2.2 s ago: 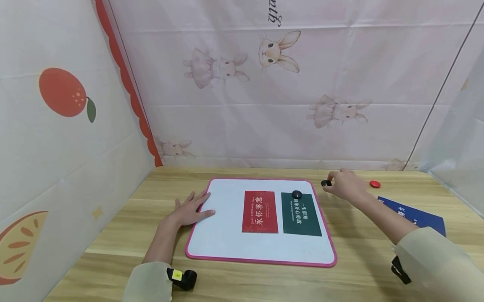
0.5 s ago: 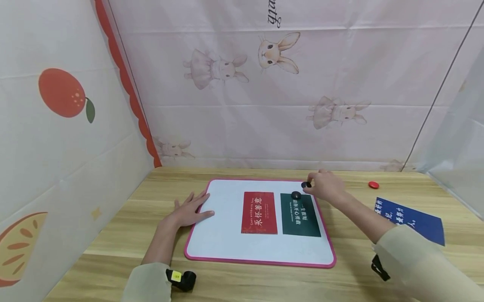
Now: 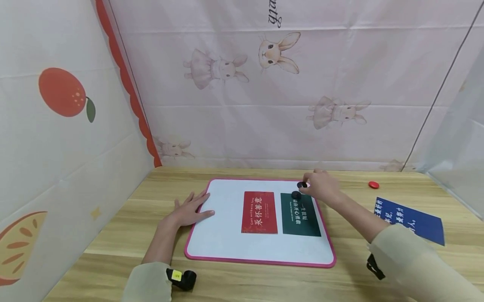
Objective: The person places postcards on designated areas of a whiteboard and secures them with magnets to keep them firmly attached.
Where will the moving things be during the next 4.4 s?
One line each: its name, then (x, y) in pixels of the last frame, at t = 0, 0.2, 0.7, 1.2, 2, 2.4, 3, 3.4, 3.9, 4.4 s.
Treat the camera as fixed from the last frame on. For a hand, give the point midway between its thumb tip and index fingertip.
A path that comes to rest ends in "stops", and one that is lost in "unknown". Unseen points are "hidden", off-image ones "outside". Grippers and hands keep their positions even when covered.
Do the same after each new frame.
black round magnet: (302, 185) (300, 184) (295, 185) (289, 186) (280, 186) (276, 187) (269, 188) (264, 189) (261, 190) (259, 191)
right hand: (299, 188) (297, 188) (292, 188) (287, 189) (277, 190) (273, 190) (266, 191) (261, 192) (259, 192) (256, 192)

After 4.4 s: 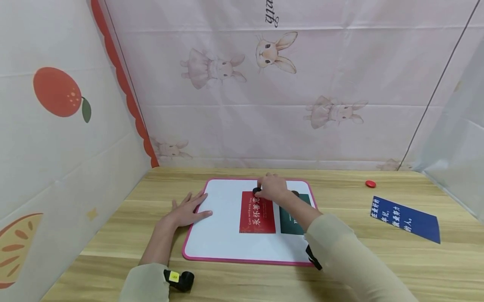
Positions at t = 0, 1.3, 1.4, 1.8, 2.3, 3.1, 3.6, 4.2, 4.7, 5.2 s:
right hand: (254, 192) (255, 194) (255, 193) (259, 187) (273, 179) (307, 178) (329, 180) (351, 180) (370, 185) (389, 200)

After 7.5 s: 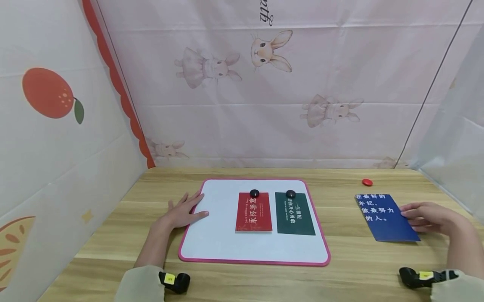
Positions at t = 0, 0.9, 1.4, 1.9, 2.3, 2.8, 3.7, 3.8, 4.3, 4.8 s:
blue postcard with white text: hidden (383, 212) (380, 207) (372, 202) (365, 198) (353, 196) (337, 190) (335, 190) (327, 187) (316, 187)

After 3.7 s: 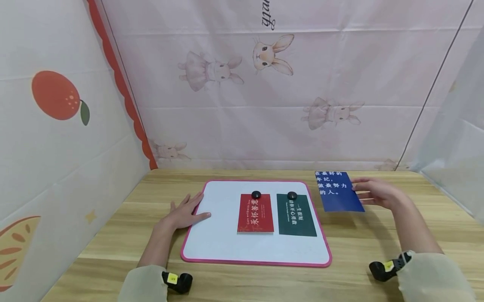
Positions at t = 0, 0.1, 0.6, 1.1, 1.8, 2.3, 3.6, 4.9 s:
blue postcard with white text: (338, 191) (337, 191) (328, 189) (317, 188) (303, 187) (294, 188) (274, 190) (255, 193)
right hand: (346, 186) (344, 185) (336, 182) (325, 182) (311, 181) (302, 182) (283, 181) (265, 185)

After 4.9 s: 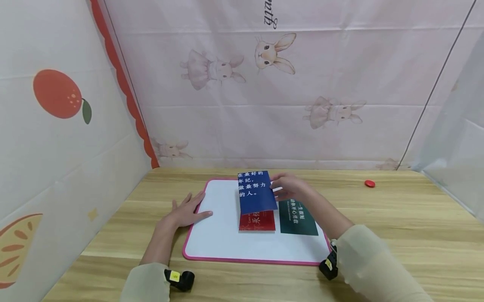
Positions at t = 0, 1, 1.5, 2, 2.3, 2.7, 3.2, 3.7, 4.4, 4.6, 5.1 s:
blue postcard with white text: (256, 192) (244, 196) (240, 197) (235, 199) (233, 201) (229, 202) (225, 204) (222, 205) (218, 208) stops
right hand: (266, 184) (254, 187) (250, 188) (246, 190) (243, 191) (241, 193) (237, 195) (234, 196) (230, 199) stops

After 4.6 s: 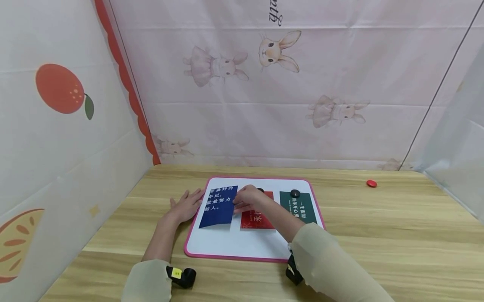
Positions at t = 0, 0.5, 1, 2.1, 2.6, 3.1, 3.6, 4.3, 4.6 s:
right hand: (231, 198) (232, 200) (232, 201) (231, 201) (237, 191) (258, 179) (279, 175) (314, 175) (324, 175)

